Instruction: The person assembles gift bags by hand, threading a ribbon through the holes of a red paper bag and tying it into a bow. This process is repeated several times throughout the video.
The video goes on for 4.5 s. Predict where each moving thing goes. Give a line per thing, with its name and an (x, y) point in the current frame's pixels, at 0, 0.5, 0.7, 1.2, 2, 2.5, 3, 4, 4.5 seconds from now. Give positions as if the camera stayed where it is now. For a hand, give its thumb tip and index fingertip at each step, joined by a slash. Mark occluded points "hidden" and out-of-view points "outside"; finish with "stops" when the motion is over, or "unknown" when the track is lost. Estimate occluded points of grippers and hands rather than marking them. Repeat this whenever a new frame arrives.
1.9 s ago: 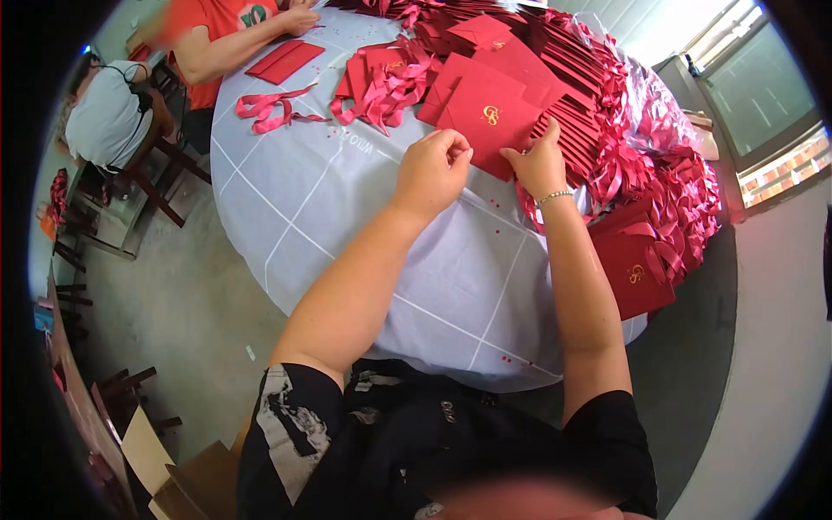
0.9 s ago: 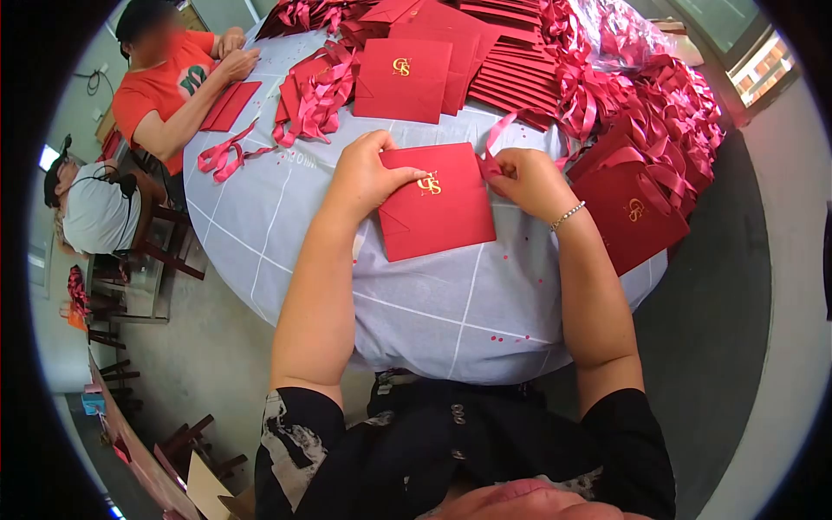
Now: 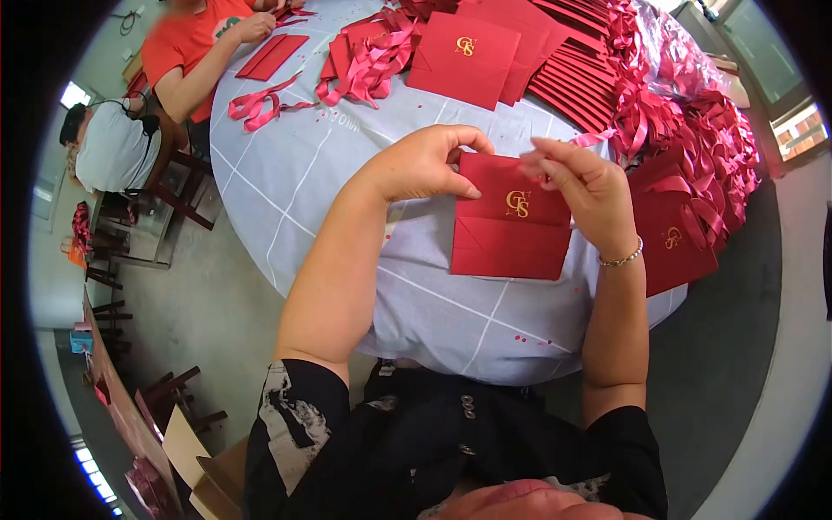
red paper gift bag with gold logo: (512, 218) (513, 217) (509, 216) (509, 215) (513, 215) (530, 216) (532, 226) (488, 210) (495, 216)
pink satin ribbon: (572, 146) (548, 149) (545, 149) (544, 148) (554, 149) (542, 156) (531, 135) (532, 165) (533, 177)
left hand: (474, 199)/(491, 163) (483, 197)/(484, 172) (485, 196)/(485, 172) (488, 193)/(483, 166) (491, 177)/(494, 160) (505, 170)/(499, 169) (499, 183)/(494, 173) (481, 144)/(460, 141) (506, 181)/(481, 191)
right hand: (547, 165)/(532, 143) (514, 171)/(516, 166) (509, 175)/(508, 170) (506, 174)/(511, 172) (506, 174)/(510, 160) (529, 161)/(532, 163) (545, 82)/(541, 81) (591, 177)/(584, 164) (581, 145)/(580, 126)

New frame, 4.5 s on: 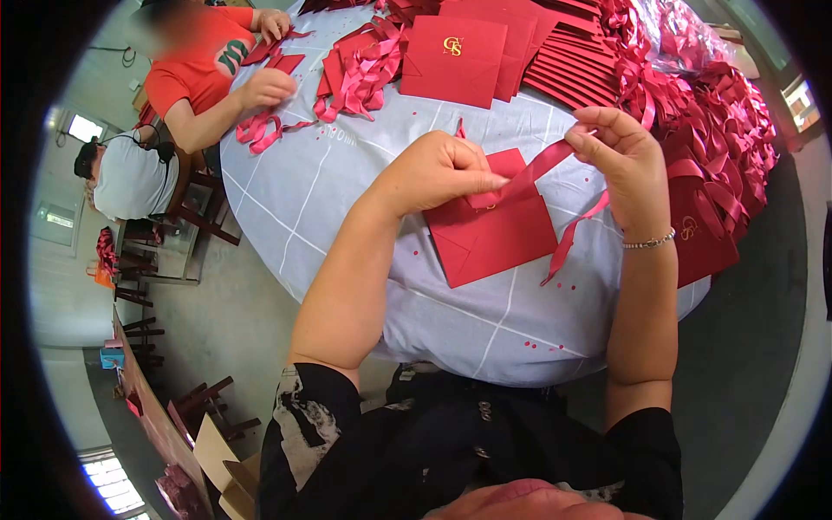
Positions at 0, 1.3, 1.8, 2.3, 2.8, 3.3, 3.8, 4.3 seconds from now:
red paper gift bag with gold logo: (490, 220) (500, 231) (501, 235) (500, 233) (506, 267) (515, 269) (514, 271) (535, 256)
pink satin ribbon: (526, 175) (506, 244) (503, 250) (505, 241) (518, 286) (526, 243) (525, 242) (532, 127)
left hand: (498, 183)/(475, 195) (494, 183)/(488, 169) (494, 182)/(490, 175) (491, 180)/(493, 171) (511, 228)/(528, 225) (507, 240)/(523, 235) (513, 236)/(522, 229) (493, 215)/(489, 179)
right hand: (574, 135)/(572, 115) (516, 177)/(521, 178) (512, 175)/(517, 178) (512, 175)/(512, 168) (539, 215)/(535, 206) (521, 145)/(503, 163) (495, 169)/(486, 175) (599, 106)/(583, 75)

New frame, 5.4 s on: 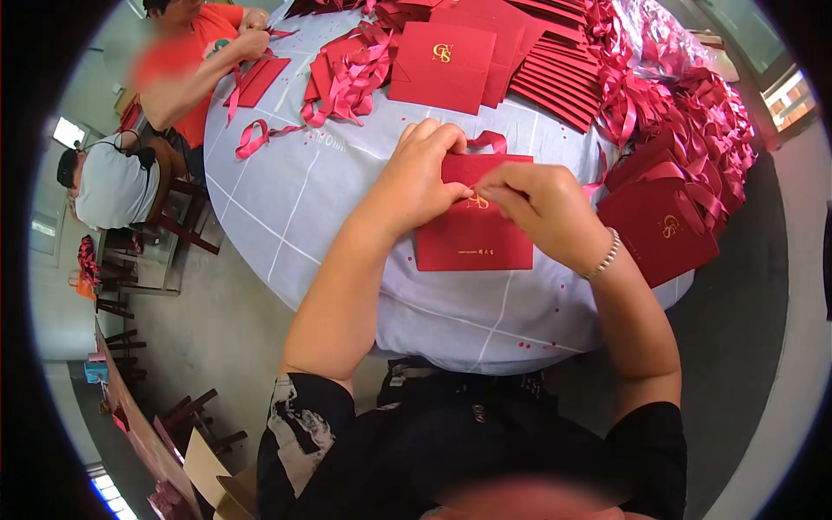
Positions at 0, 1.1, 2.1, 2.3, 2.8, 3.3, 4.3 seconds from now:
red paper gift bag with gold logo: (474, 214) (502, 212) (509, 212) (516, 219) (519, 223) (513, 217) (501, 218)
pink satin ribbon: (487, 140) (480, 137) (491, 135) (492, 141) (490, 138) (512, 138) (495, 137)
pink satin ribbon: (591, 190) (591, 185) (593, 185) (517, 192) (542, 199) (507, 200) (551, 169)
left hand: (463, 191)/(458, 152) (471, 194)/(471, 162) (470, 180)/(480, 155) (478, 187)/(492, 163) (484, 187)/(493, 157) (469, 191)/(472, 165) (482, 178)/(473, 159)
right hand: (490, 197)/(484, 183) (500, 160)/(508, 156) (503, 170)/(505, 157) (506, 167)/(510, 160) (497, 167)/(508, 166) (513, 92)/(527, 95) (599, 164)/(604, 139)

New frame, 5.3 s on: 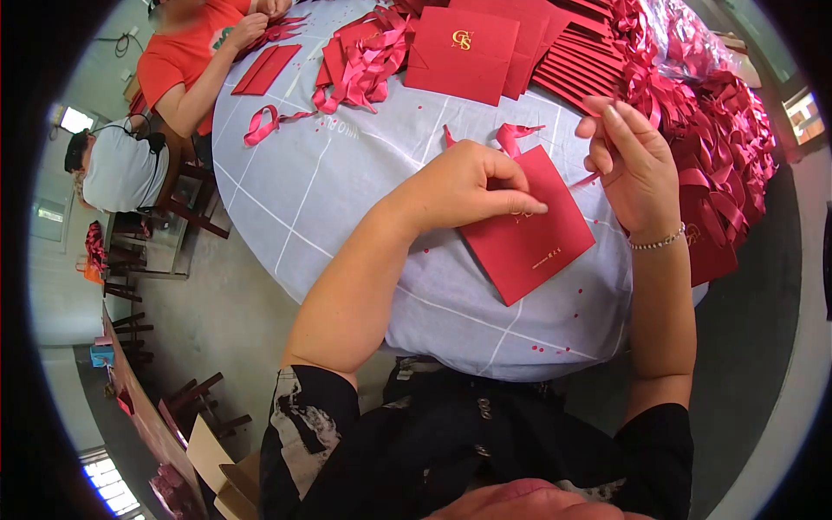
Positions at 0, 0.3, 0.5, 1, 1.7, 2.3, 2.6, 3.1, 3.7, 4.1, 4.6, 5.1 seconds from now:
red paper gift bag with gold logo: (525, 226) (535, 229) (531, 231) (539, 229) (538, 234) (508, 248) (502, 253) (524, 254) (571, 270) (564, 282) (588, 258) (718, 257)
pink satin ribbon: (511, 135) (512, 136) (508, 137) (512, 137) (512, 139) (512, 149) (508, 154) (524, 166) (557, 201) (515, 184) (542, 173) (726, 207)
pink satin ribbon: (582, 182) (507, 224) (508, 222) (510, 224) (505, 224) (549, 228) (546, 237) (539, 199) (551, 245) (551, 247) (561, 190) (728, 226)
left hand: (532, 203)/(522, 201) (526, 189)/(504, 188) (507, 183)/(490, 170) (516, 192)/(507, 177) (512, 191)/(510, 179) (516, 200)/(514, 197) (511, 207)/(513, 203) (523, 207)/(520, 202) (534, 242)/(561, 233) (538, 248)/(553, 240) (544, 203)/(543, 190) (548, 213)/(550, 192)
right hand: (619, 109)/(592, 94) (548, 177)/(541, 175) (538, 186)/(534, 183) (536, 176)/(536, 170) (540, 179)/(534, 167) (548, 173)/(536, 159) (530, 190)/(531, 170) (566, 124)/(566, 118) (537, 170)/(520, 156) (518, 177)/(527, 178) (553, 210)/(560, 165) (724, 245)/(748, 217)

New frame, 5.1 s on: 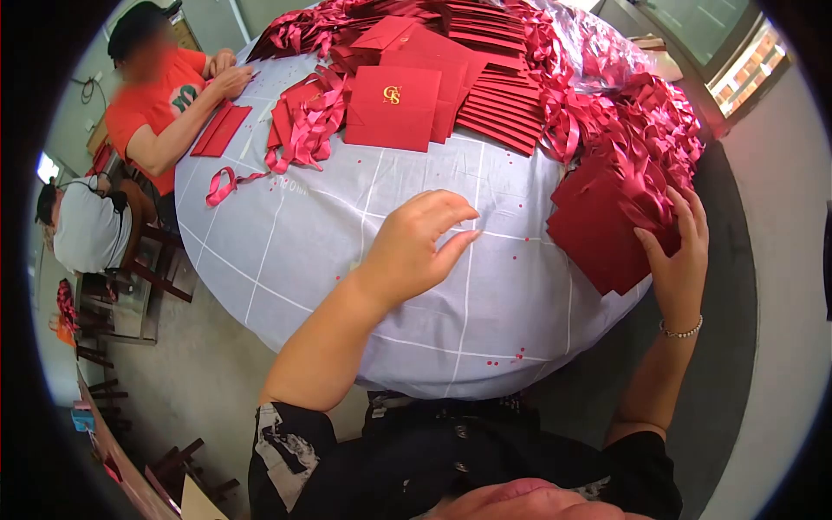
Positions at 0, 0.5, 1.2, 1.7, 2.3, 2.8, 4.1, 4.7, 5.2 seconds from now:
red paper gift bag with gold logo: (616, 234) (602, 247) stops
red paper gift bag with gold logo: (391, 107) (391, 107) (389, 110) (412, 120) (433, 94) (452, 181) (437, 254) (458, 257) (455, 249)
small stack of red paper bags: hidden hidden (426, 124) (419, 122) (437, 98) (448, 178) (423, 233) stops
left hand: (473, 236)/(472, 218) (463, 234)/(460, 221) (455, 229)/(451, 225) (461, 238)/(454, 232) (452, 182)/(416, 158) (348, 131)/(349, 131) (435, 223)/(436, 192) (427, 228)/(436, 202) (424, 228)/(423, 208)
right hand: (646, 228)/(665, 197) (574, 202)/(588, 164) (403, 107)/(432, 53) (417, 115)/(442, 82) (467, 102)/(467, 82) (487, 167)/(475, 128) (454, 211)/(454, 197) (462, 205)/(461, 202) (429, 120)/(426, 113)

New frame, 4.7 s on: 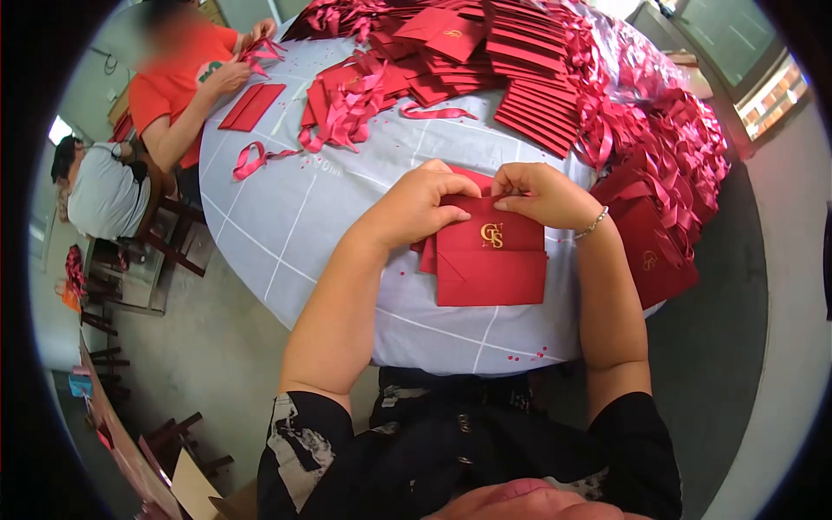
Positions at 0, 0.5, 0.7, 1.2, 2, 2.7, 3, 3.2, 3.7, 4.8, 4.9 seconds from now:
red paper gift bag with gold logo: (490, 251) (486, 243) (486, 242) (493, 249) (507, 265) (495, 255) (497, 256) (497, 256) (503, 244) (513, 253) (515, 253)
pink satin ribbon: (437, 113) (437, 114) (450, 120) (540, 137) (524, 167) (526, 173) (530, 174) (532, 174) (533, 177) (521, 162) (513, 164)
left hand: (463, 219)/(474, 195) (460, 219)/(461, 199) (453, 223)/(453, 204) (457, 233)/(461, 204) (463, 244)/(473, 221) (462, 220)/(463, 208) (462, 217)/(463, 207) (463, 218)/(463, 209) (466, 211)/(466, 206) (476, 211)/(481, 204) (479, 215)/(482, 207)
right hand: (499, 200)/(498, 197) (468, 114)/(465, 107) (471, 135)/(468, 122) (615, 165)/(607, 125) (497, 215)/(502, 209) (487, 223)/(491, 218) (484, 218)/(490, 214) (486, 220)/(492, 218) (485, 216)/(492, 220) (497, 214)/(502, 200) (504, 202)/(507, 196)

